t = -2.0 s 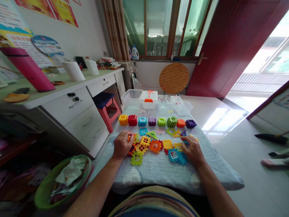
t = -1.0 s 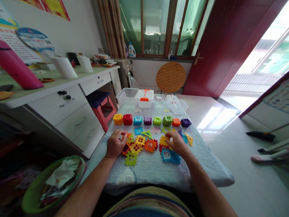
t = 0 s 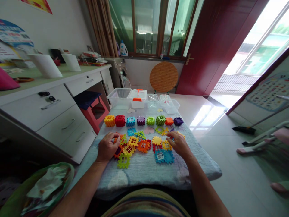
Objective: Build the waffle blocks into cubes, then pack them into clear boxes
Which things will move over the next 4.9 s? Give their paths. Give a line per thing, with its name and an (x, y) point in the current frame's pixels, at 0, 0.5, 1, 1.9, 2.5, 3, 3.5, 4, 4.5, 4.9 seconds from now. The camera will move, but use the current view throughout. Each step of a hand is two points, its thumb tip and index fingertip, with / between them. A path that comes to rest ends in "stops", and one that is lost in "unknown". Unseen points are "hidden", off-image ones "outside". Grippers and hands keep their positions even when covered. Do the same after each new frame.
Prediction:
right hand: (167, 139)/(166, 138) (170, 145)/(170, 144) (171, 138)/(172, 139) (163, 142)/(163, 135) (155, 144)/(154, 135) (162, 135)/(162, 137) (163, 124)/(160, 112) (161, 124)/(158, 118) (162, 131)/(162, 129) (163, 132)/(161, 134)

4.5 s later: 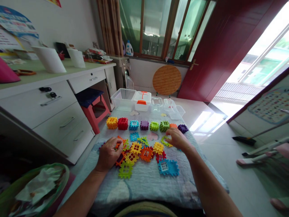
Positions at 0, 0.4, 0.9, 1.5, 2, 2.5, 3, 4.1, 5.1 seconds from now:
green triangular waffle piece: (166, 142) (165, 140) (164, 139) (161, 124) (154, 123) (154, 123) hidden hidden hidden
right hand: (167, 139)/(166, 137) (167, 140)/(166, 142) (164, 143)/(165, 138) (161, 129)/(160, 123) (156, 128)/(154, 122) (155, 128)/(154, 122) (156, 154)/(157, 145) (154, 150)/(155, 143) (161, 152)/(157, 142)

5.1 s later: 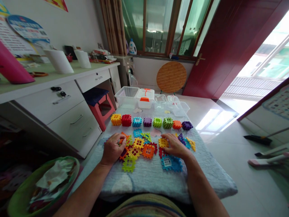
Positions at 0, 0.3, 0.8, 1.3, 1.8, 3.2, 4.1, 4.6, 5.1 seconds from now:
yellow square waffle tile: (163, 143) (159, 141) (150, 145) (151, 144) (152, 144) (117, 115) stops
left hand: (125, 139)/(125, 140) (125, 139)/(125, 140) (140, 145)/(141, 136) (151, 150)/(152, 140) (152, 150)/(151, 141) (114, 120)/(118, 114) (113, 122)/(119, 115) (139, 139)/(139, 131) (151, 152)/(157, 136)
right hand: (164, 148)/(160, 138) (159, 147)/(157, 135) (157, 144)/(155, 134) (162, 147)/(155, 141) (162, 146)/(155, 140) (163, 141)/(160, 139) (163, 141)/(160, 140) (163, 142)/(160, 141) (164, 141)/(161, 138)

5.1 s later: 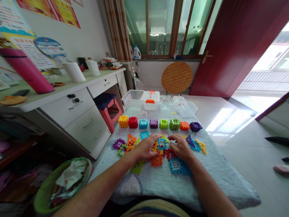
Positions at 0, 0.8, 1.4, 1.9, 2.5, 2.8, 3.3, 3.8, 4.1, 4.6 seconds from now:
yellow window waffle tile: (148, 146) (152, 147) (154, 146) (155, 145) (167, 146) (167, 146) (164, 141) (165, 146) (164, 147) (164, 148)
blue open-frame waffle tile: (162, 144) hidden hidden hidden hidden hidden (171, 139) (171, 141) (171, 142) (171, 144)
lime green square waffle tile: (137, 168) (138, 165) (142, 162) stops
left hand: (158, 154)/(164, 137) (143, 156)/(143, 144) (147, 149)/(147, 144) (154, 150)/(156, 140) (152, 140)/(157, 138) (160, 149)/(158, 138) (159, 149)/(164, 134) (156, 144)/(161, 128) (161, 155)/(165, 135) (165, 155)/(165, 142)
right hand: (172, 143)/(168, 140) (164, 152)/(156, 147) (166, 149)/(160, 145) (163, 150)/(158, 145) (172, 141)/(169, 140) (165, 151)/(164, 141) (170, 143)/(169, 132) (166, 150)/(162, 139) (166, 152)/(161, 138) (171, 144)/(168, 135)

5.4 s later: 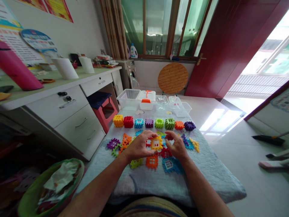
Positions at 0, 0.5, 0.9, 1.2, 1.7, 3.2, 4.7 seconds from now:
yellow window waffle tile: (156, 143) (125, 126) (113, 119) (114, 115) (117, 115) stops
blue window waffle tile: (140, 134) (140, 134) (140, 134) (140, 134) (140, 134) (141, 134) (152, 143)
left hand: (155, 151)/(158, 138) (127, 132)/(126, 122) (112, 123)/(113, 116) (113, 120)/(116, 113) (114, 119)/(118, 113) (139, 136)/(140, 131) (153, 148)/(154, 138)

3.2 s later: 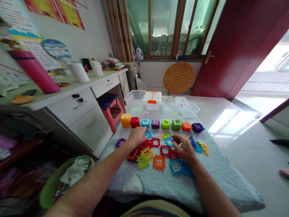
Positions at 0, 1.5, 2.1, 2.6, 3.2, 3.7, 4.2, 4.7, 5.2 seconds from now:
blue window waffle tile: (148, 135) (159, 144) (158, 145) (159, 145) (158, 145) (159, 145) (157, 140) (147, 119) (146, 121)
blue open-frame waffle tile: (169, 142) (169, 142) (171, 138) (168, 143) (159, 145) (160, 145) (158, 141) (146, 120) (146, 122)
left hand: (146, 137)/(147, 132) (160, 150)/(160, 140) (159, 151)/(158, 143) (159, 151)/(159, 143) (158, 153)/(159, 137) (158, 151)/(158, 143) (157, 145)/(156, 138) (145, 123)/(146, 117) (145, 125)/(146, 120)
right hand: (174, 142)/(171, 139) (175, 142)/(172, 137) (176, 139)/(175, 139) (168, 147)/(170, 140) (163, 150)/(159, 138) (166, 149)/(159, 137) (168, 146)/(165, 133) (173, 143)/(171, 134) (173, 143)/(170, 136)

